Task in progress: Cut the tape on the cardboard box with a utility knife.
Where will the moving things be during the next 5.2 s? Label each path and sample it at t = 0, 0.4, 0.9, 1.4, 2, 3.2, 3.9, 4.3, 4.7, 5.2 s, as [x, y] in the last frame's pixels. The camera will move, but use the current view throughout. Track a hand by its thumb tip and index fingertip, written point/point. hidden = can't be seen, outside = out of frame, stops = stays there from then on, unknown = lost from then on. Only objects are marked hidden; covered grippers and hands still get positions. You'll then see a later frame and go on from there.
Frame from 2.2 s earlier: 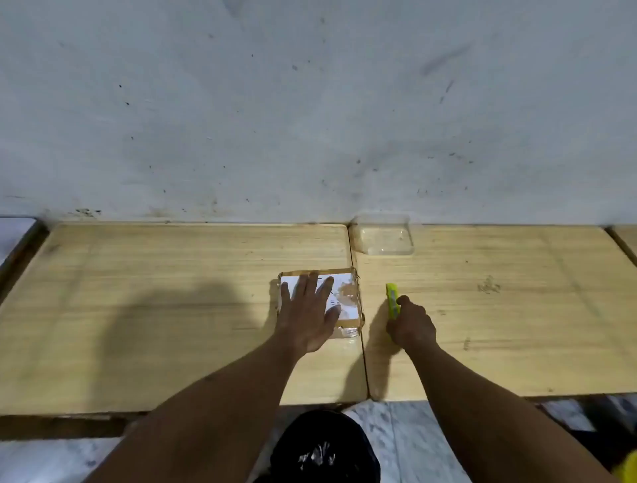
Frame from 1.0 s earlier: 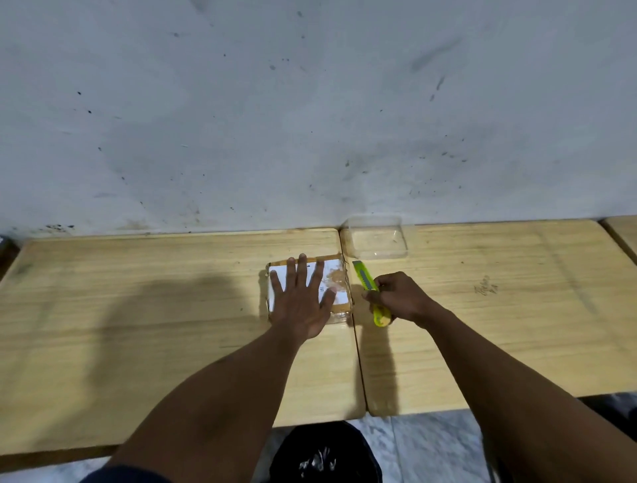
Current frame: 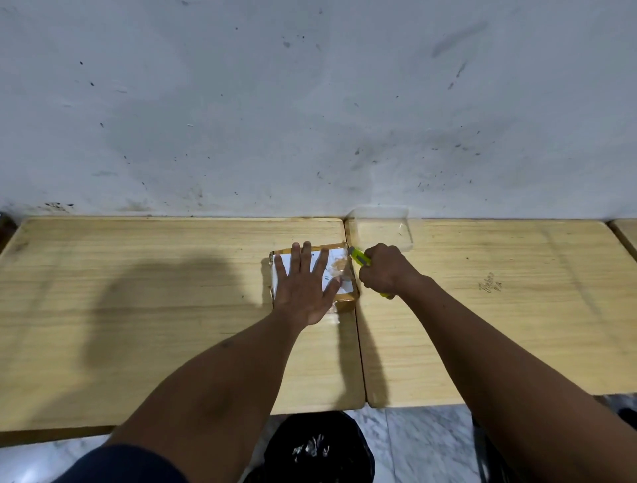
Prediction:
yellow-green utility knife: [369, 269] [371, 276] [383, 306] [402, 296] [401, 305] [377, 296] [383, 290] [379, 293] [377, 322] [413, 323]
left hand: [334, 276]/[322, 247] [335, 277]/[323, 246] [336, 277]/[323, 247] [332, 274]/[325, 243] [321, 272]/[318, 252] [330, 274]/[324, 247] [334, 270]/[326, 243] [335, 270]/[326, 244] [335, 269]/[326, 243] [332, 274]/[331, 250]
right hand: [365, 272]/[369, 273] [367, 277]/[367, 278] [379, 303]/[383, 307] [400, 299]/[397, 303] [393, 302]/[391, 306] [371, 292]/[369, 297] [377, 287]/[371, 291] [372, 292]/[368, 295] [369, 319]/[364, 325] [408, 321]/[398, 321]

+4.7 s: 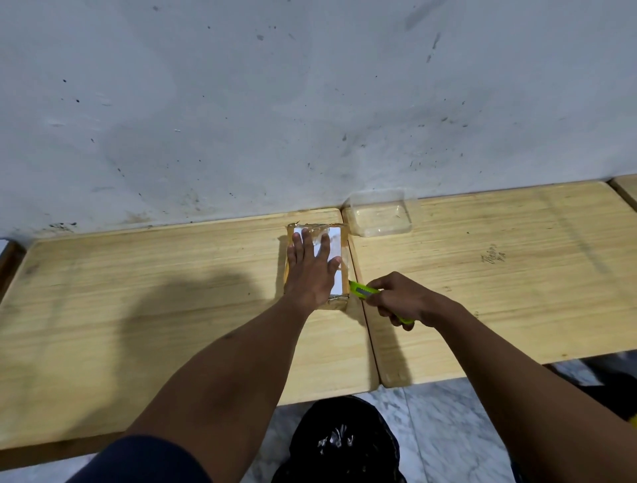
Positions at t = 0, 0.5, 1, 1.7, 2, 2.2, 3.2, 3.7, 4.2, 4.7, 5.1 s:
yellow-green utility knife: [381, 302] [418, 299] [404, 296] [393, 288] [393, 281] [389, 277] [387, 262] [392, 282] [406, 288] [426, 293] [412, 298]
left hand: [335, 255]/[323, 231] [333, 261]/[330, 238] [330, 253]/[324, 231] [332, 271]/[331, 244] [340, 263]/[331, 238] [341, 262]/[332, 237] [341, 258]/[328, 232] [341, 257]/[328, 232] [341, 258]/[328, 233] [365, 267]/[328, 237] [360, 299]/[340, 244]
right hand: [373, 299]/[368, 306] [412, 297]/[403, 299] [397, 293]/[391, 297] [390, 288]/[383, 290] [387, 281]/[380, 280] [383, 276]/[378, 276] [384, 265]/[382, 267] [389, 284]/[387, 286] [397, 287]/[396, 293] [425, 290]/[418, 291] [409, 291]/[415, 284]

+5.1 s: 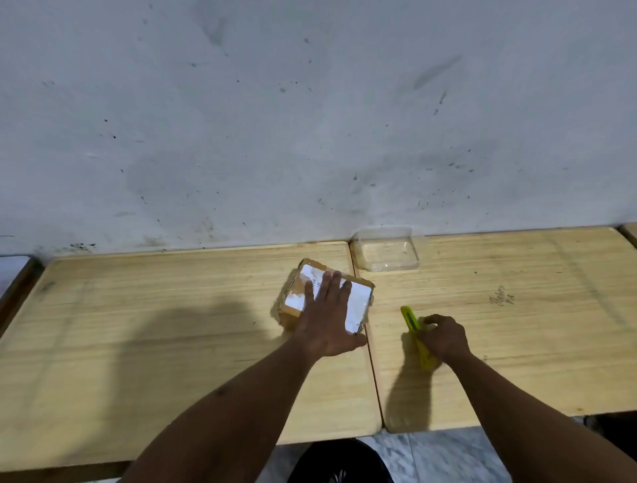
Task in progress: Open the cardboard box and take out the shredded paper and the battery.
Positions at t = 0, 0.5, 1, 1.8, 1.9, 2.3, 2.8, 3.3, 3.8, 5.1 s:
cardboard box with white label: [326, 301] [312, 294] [302, 301] [306, 292] [307, 289] [307, 286] [305, 265] [304, 256] [304, 259] [296, 261]
white shredded paper: hidden hidden hidden [304, 299] [304, 299] [304, 299] [304, 299] [304, 299] [295, 270] [286, 263]
left hand: [365, 336]/[346, 279] [292, 326]/[279, 278] [258, 296]/[271, 295] [269, 283]/[266, 264] [272, 277]/[267, 259] [276, 271]/[268, 259] [270, 251]/[269, 242] [276, 245]/[269, 234] [266, 244]/[268, 236] [245, 238]/[276, 239]
right hand: [415, 330]/[421, 323] [331, 313]/[332, 289] [330, 329]/[332, 277] [333, 250]/[345, 254] [334, 258]/[339, 256] [319, 296]/[330, 266] [317, 269]/[335, 231] [328, 251]/[330, 233] [300, 280]/[298, 264] [294, 274]/[276, 248]

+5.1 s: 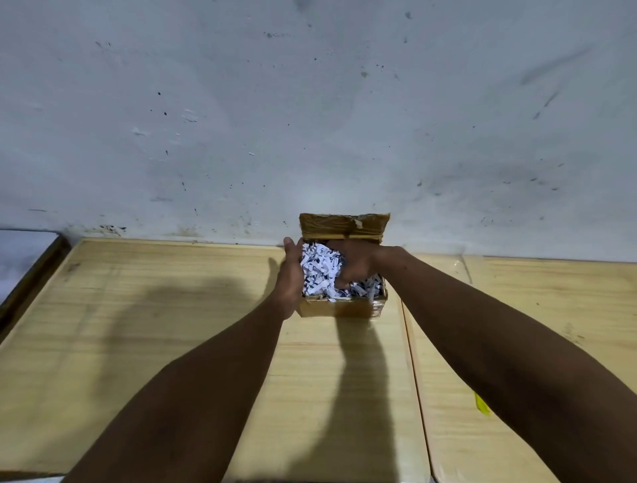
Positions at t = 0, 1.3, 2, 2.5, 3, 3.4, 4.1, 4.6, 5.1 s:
cardboard box with white label: [342, 271] [340, 286] stops
white shredded paper: [330, 272] [321, 369] [330, 372] [337, 377] [337, 377] [336, 368] [339, 365] stops
left hand: [289, 239]/[321, 244] [285, 330]/[291, 327] [299, 376]/[293, 341] [321, 376]/[328, 356] [331, 375]/[339, 346] [297, 347]/[307, 343] [328, 353]/[328, 345] [306, 359]/[296, 328] [301, 363]/[294, 330]
right hand: [340, 286]/[320, 254] [335, 415]/[321, 349] [346, 391]/[351, 332] [365, 387]/[349, 370] [359, 381]/[350, 347] [372, 359]/[375, 346] [372, 369]/[360, 358] [349, 372]/[344, 352] [352, 382]/[349, 361]

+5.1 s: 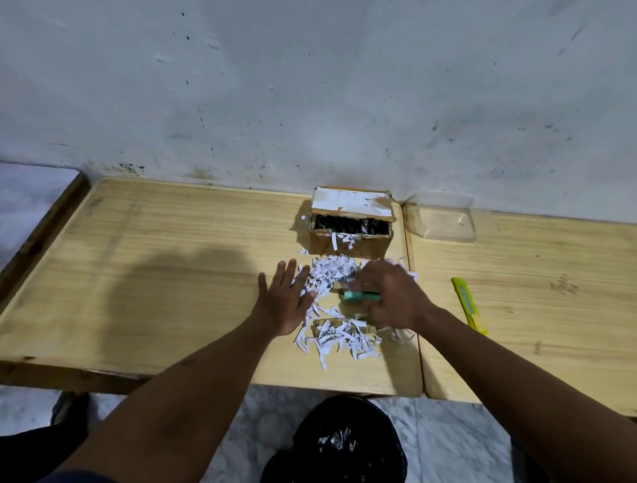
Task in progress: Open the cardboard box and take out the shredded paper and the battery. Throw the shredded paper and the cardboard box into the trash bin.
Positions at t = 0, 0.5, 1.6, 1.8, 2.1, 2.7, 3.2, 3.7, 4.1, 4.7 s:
bunch of green batteries with cardboard sleeves: [359, 295] [359, 295] [339, 301] [353, 286] [350, 287] [357, 276] [468, 253] [520, 281] [512, 284] [519, 296]
left hand: [311, 292]/[305, 267] [310, 290]/[303, 267] [306, 289]/[300, 269] [308, 289]/[300, 268] [308, 289]/[300, 269] [314, 292]/[302, 267] [347, 295]/[326, 275] [345, 292]/[325, 273] [344, 290]/[329, 269] [342, 372]/[332, 281]
right hand: [358, 306]/[356, 290] [358, 358]/[342, 344] [336, 317]/[336, 296] [350, 290]/[353, 272] [348, 302]/[351, 277] [352, 286]/[349, 264] [455, 266]/[459, 243] [494, 283]/[528, 263] [488, 285]/[514, 266] [376, 305]/[387, 259]

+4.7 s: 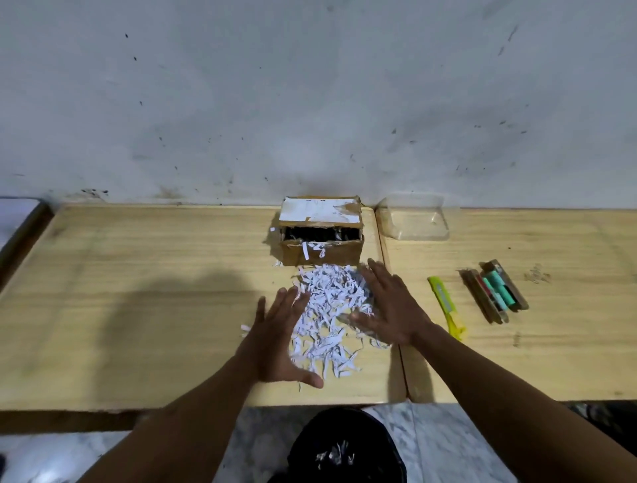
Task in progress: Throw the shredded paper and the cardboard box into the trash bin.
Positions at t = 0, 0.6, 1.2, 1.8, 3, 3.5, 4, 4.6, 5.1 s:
white shredded paper: [328, 317] [325, 310] [327, 307] [315, 311] [320, 290] [327, 309] [373, 441] [366, 478] outside
left hand: [321, 386]/[305, 292] [316, 355]/[301, 289] [301, 298]/[281, 259] [308, 332]/[286, 274] [305, 303]/[304, 277] [311, 316]/[310, 305] [360, 466]/[359, 428] outside/[361, 442] outside/[349, 439]
right hand: [351, 312]/[360, 265] [323, 354]/[336, 284] [352, 278]/[360, 259] [325, 346]/[339, 274] [320, 303]/[327, 279] [328, 318]/[337, 314] [379, 459]/[395, 461] outside/[381, 455] outside/[376, 453]

